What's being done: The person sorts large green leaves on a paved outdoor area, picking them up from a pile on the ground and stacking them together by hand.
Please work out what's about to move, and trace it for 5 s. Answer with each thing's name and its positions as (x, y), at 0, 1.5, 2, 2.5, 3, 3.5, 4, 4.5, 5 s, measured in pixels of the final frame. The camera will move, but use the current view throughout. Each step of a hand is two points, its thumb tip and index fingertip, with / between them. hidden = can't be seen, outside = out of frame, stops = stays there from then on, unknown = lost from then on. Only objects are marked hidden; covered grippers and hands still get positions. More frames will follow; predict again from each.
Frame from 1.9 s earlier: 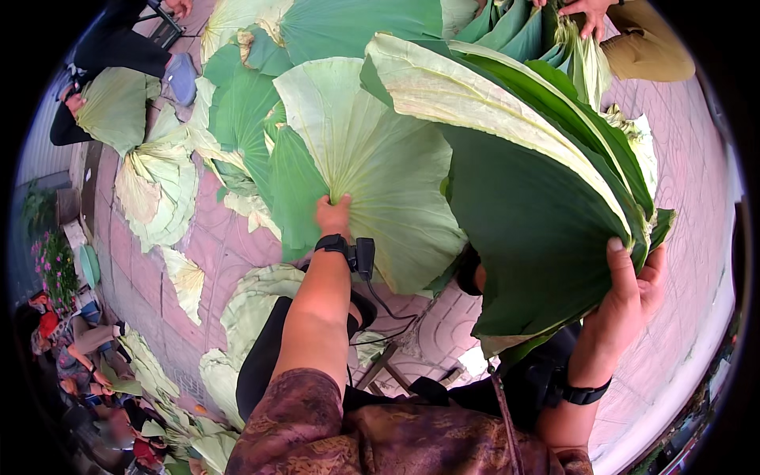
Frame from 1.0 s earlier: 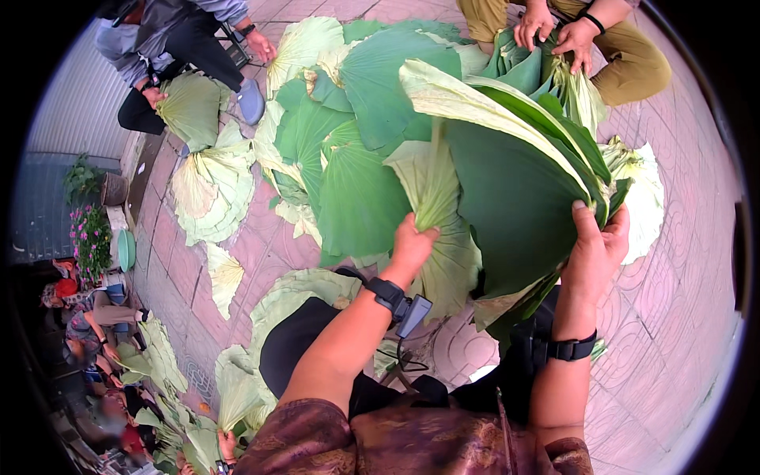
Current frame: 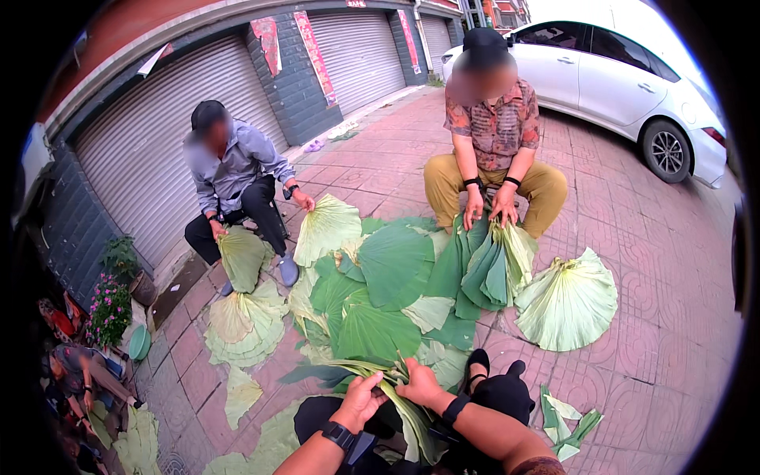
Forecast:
bundle of folded lotus leaves: (389, 386) (383, 345) (384, 345) (384, 348) (383, 348) (380, 356) (381, 363) (385, 353) (387, 364)
left hand: (379, 375)/(382, 372) (365, 329)/(376, 331) (379, 330)/(380, 326) (380, 338)/(374, 330) (372, 340)/(375, 332) (368, 330)/(369, 327) (371, 346)/(372, 336) (387, 351)/(384, 337) (388, 355)/(383, 346)
right hand: (397, 387)/(403, 365) (394, 342)/(403, 320) (398, 339)/(401, 322) (385, 342)/(393, 317) (389, 347)/(402, 318) (377, 357)/(392, 323) (383, 363)/(392, 327) (386, 348)/(398, 326) (392, 343)/(393, 338)

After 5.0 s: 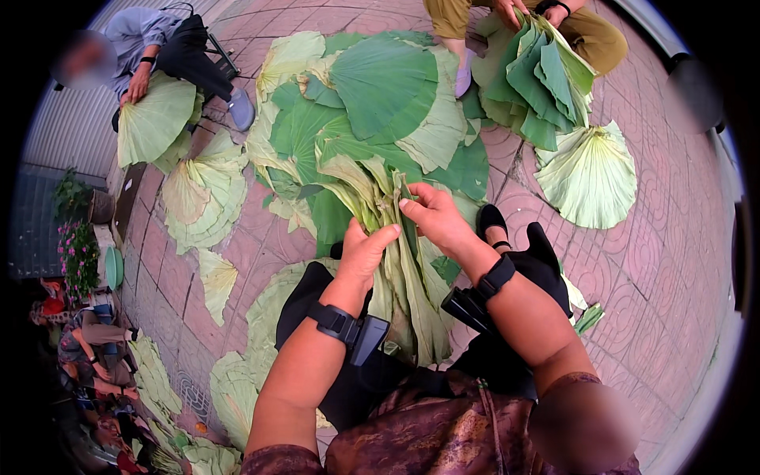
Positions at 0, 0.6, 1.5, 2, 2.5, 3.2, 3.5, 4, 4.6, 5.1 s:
bundle of folded lotus leaves: (394, 237) (400, 264) (412, 283) stops
left hand: (398, 227)/(385, 208) (413, 276)/(401, 254) (420, 293)/(411, 279) (420, 292)/(412, 278) (421, 293)/(414, 280) (421, 293)/(412, 280) (418, 290)/(409, 279) (402, 278)/(407, 275) stops
right hand: (401, 205)/(400, 193) (421, 250)/(413, 230) (436, 281)/(432, 264) (427, 285)/(430, 266) (427, 290)/(428, 271) (431, 285)/(424, 271) (435, 287)/(425, 274) (413, 301)/(422, 285) (424, 301)/(421, 278) (421, 306)/(417, 283)

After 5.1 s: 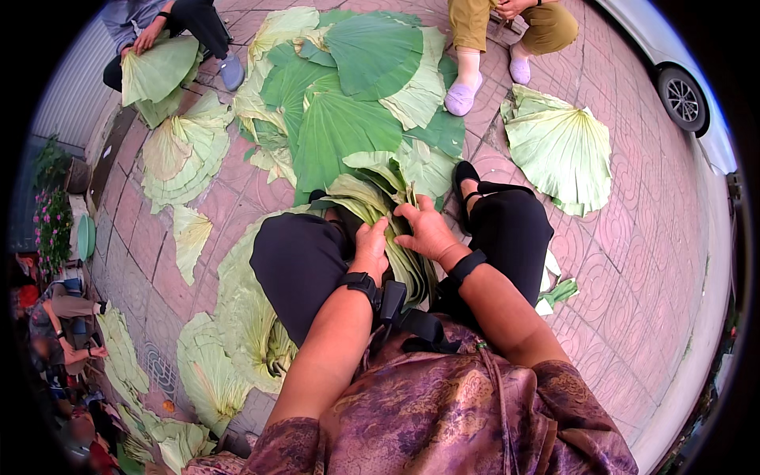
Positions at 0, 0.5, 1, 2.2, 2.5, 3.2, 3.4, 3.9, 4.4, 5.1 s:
left hand: (384, 217)/(386, 214) (382, 216)/(384, 215) (376, 212)/(384, 212) (380, 214)/(386, 214) (380, 216)/(384, 217) (387, 215)/(384, 215) (399, 225)/(386, 218) (397, 234)/(390, 225) stops
right hand: (402, 237)/(399, 211) (412, 227)/(400, 216) (409, 230)/(400, 223) (401, 230)/(401, 213) (401, 227)/(403, 210) (408, 224)/(400, 212) (409, 223)/(399, 212) (404, 221)/(398, 200) (424, 210)/(415, 192) (413, 218)/(409, 203)

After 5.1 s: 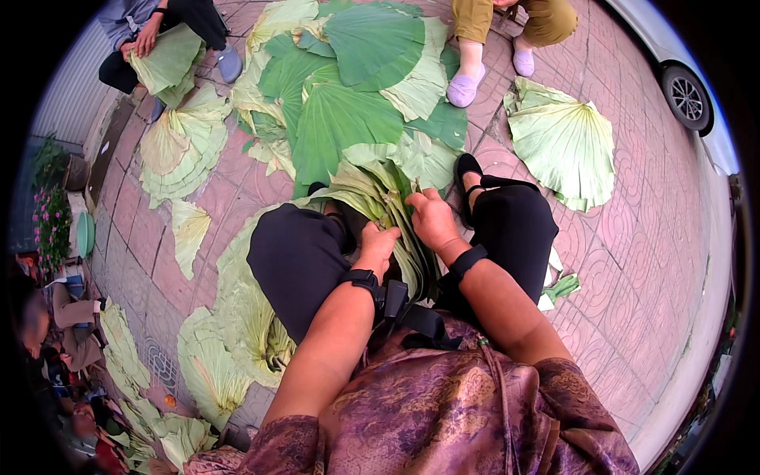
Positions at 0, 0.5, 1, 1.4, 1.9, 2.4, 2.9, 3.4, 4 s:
left hand: (399, 229)/(394, 219) (400, 229)/(395, 218) (400, 228)/(393, 217) (399, 228)/(395, 215) (400, 230)/(398, 216) (399, 228)/(400, 214) (402, 234)/(405, 213) (384, 213)/(393, 208) (395, 210)/(384, 208)
right hand: (414, 212)/(410, 197) (416, 214)/(409, 200) (406, 213)/(407, 200) (406, 216)/(401, 199) (412, 218)/(404, 195) (406, 215)/(405, 207) (407, 211)/(412, 196) (401, 217)/(400, 193) (397, 233)/(396, 217)

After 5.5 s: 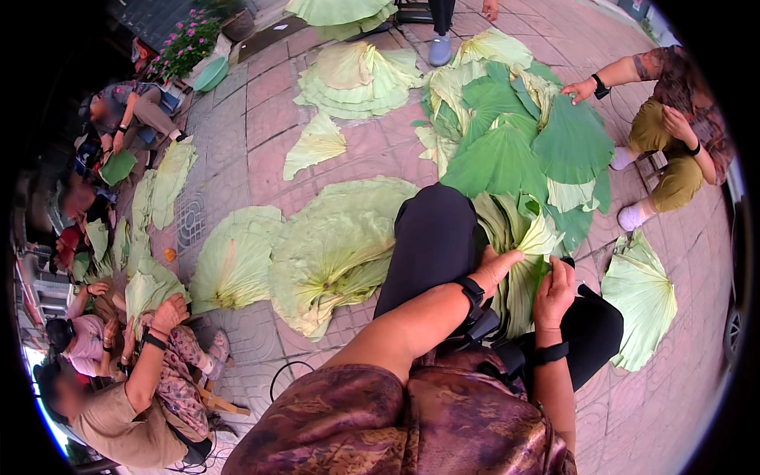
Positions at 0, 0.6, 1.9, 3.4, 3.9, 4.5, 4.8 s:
bundle of folded lotus leaves: (513, 255) (522, 246) (338, 218) (365, 237) stops
small folded yellowish lotus leaf: (540, 235) (536, 236) (310, 196) (325, 211) stops
left hand: (521, 254)/(508, 246) (511, 244)/(515, 249) (308, 240)/(311, 241) (361, 293)/(339, 269) (359, 234)/(345, 217) (379, 234)/(373, 225) (376, 231)/(368, 227)
right hand: (549, 274)/(550, 257) (517, 267)/(521, 252) (609, 240)/(617, 225) (581, 242)/(584, 232) (587, 252)/(589, 244) (584, 268)/(586, 261) (580, 267)/(583, 260)

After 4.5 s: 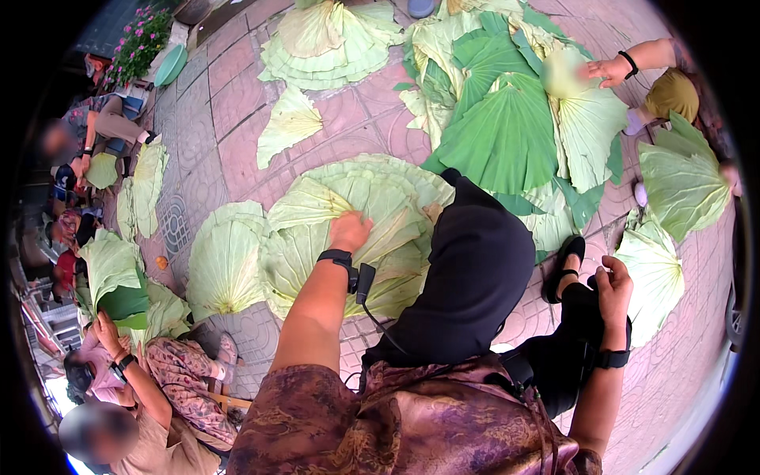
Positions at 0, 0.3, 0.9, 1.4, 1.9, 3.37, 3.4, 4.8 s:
bundle of folded lotus leaves: (362, 237) (362, 237) (362, 237) (362, 237) (362, 237) (345, 255) (343, 249) (427, 12)
small folded yellowish lotus leaf: (309, 204) (307, 204) (295, 214) (287, 256) hidden hidden hidden hidden
left hand: (369, 225)/(362, 213) (366, 223)/(357, 216) (313, 234)/(311, 236) (319, 295)/(302, 296) (346, 303)/(326, 282) (314, 280)/(326, 278) (311, 278)/(324, 277) (326, 3)/(342, 2)
right hand: (600, 269)/(602, 260) (596, 269)/(599, 259) (582, 245)/(583, 233) (569, 239)/(571, 226) (575, 259)/(578, 247) (579, 266)/(582, 255) (579, 265)/(581, 254) (571, 267)/(575, 254)

